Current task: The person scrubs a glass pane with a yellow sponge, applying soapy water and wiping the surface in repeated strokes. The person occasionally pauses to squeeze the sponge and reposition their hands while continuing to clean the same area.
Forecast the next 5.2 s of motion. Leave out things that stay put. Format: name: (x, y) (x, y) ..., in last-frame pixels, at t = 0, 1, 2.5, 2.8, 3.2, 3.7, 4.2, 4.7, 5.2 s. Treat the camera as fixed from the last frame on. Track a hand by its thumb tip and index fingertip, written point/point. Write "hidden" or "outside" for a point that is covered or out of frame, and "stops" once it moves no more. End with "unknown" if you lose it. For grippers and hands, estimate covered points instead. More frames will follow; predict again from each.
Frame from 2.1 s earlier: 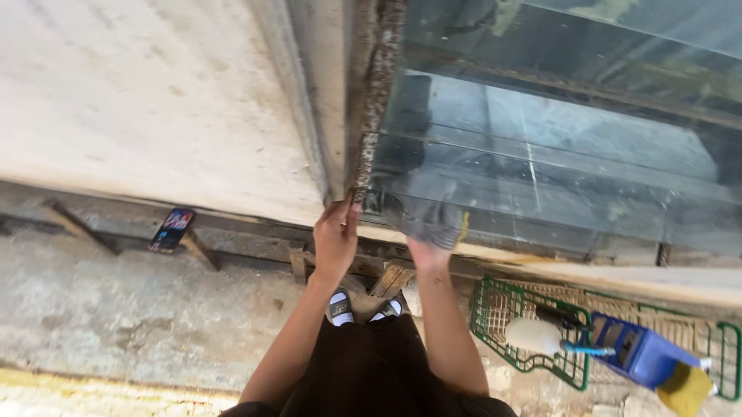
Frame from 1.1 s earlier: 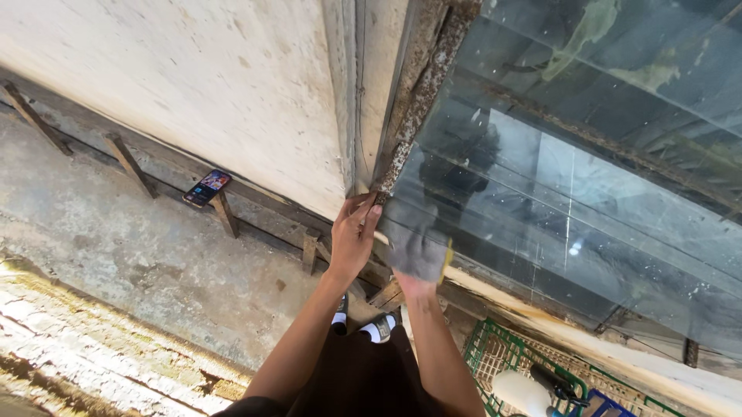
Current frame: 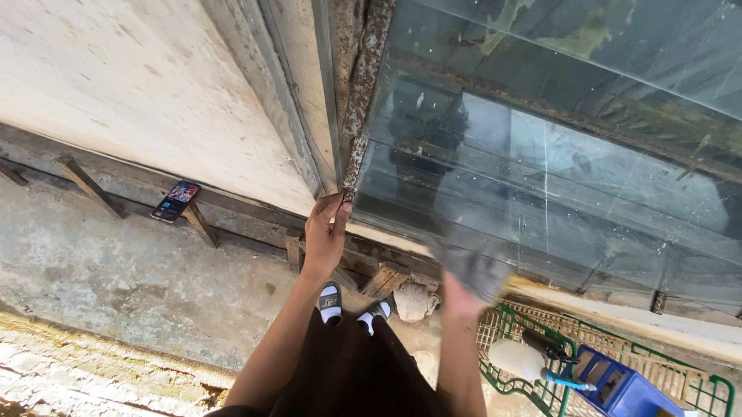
gray work glove with yellow cuff: (473, 264) (392, 236) (506, 241) (397, 210) (449, 211) (436, 171) (389, 164) (502, 206) (402, 191)
right hand: (509, 261)/(483, 233) (407, 226)/(400, 201) (476, 211)/(518, 196) (381, 199)/(402, 167) (425, 188)/(443, 159) (420, 153)/(436, 131) (377, 147)/(391, 127) (498, 183)/(504, 176) (373, 179)/(399, 144)

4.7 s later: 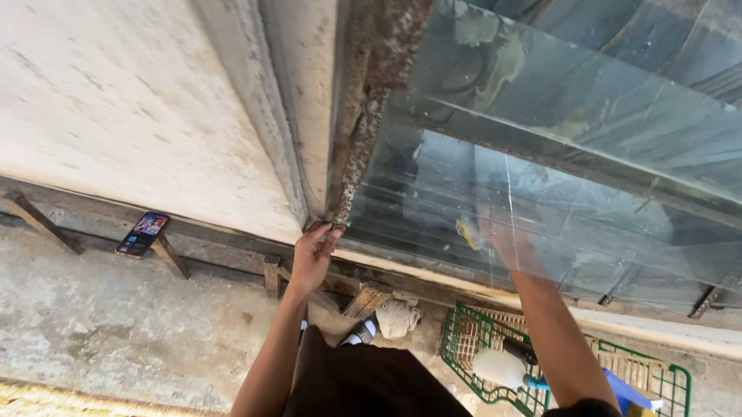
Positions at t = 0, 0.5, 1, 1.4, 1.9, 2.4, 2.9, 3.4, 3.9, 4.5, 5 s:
gray work glove with yellow cuff: (485, 226) (398, 221) (383, 227) (452, 242) (444, 248) (397, 238) (436, 248) (426, 287) (464, 269) (473, 269) (407, 242)
right hand: (480, 206)/(485, 198) (368, 211)/(392, 177) (359, 211)/(382, 201) (439, 213)/(471, 191) (431, 223)/(449, 201) (371, 239)/(381, 203) (425, 252)/(414, 231) (434, 295)/(427, 275) (486, 266)/(477, 251) (494, 269)/(482, 251) (434, 246)/(420, 231)

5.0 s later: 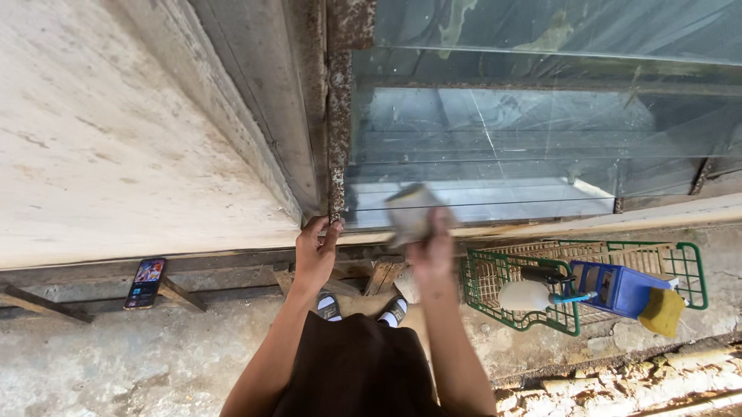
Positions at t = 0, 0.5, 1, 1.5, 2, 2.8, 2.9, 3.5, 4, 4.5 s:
gray work glove with yellow cuff: (416, 214) (468, 255) (390, 208) (381, 208) (391, 208) (405, 206) (378, 199) (404, 192) (456, 205) (396, 184)
left hand: (338, 224)/(342, 220) (343, 225)/(344, 227) (342, 227)/(345, 225) (341, 228)/(344, 223) (343, 226)/(346, 224) (342, 221)/(336, 213) (342, 219)/(336, 211) (348, 208)/(337, 197) (348, 210)/(341, 202) (350, 211)/(344, 202)
right hand: (444, 210)/(427, 199) (476, 261)/(471, 253) (372, 196)/(390, 180) (352, 202)/(366, 183) (361, 207)/(368, 170) (369, 195)/(379, 155) (347, 197)/(348, 158) (370, 194)/(373, 155) (424, 198)/(437, 163) (357, 191)/(352, 152)

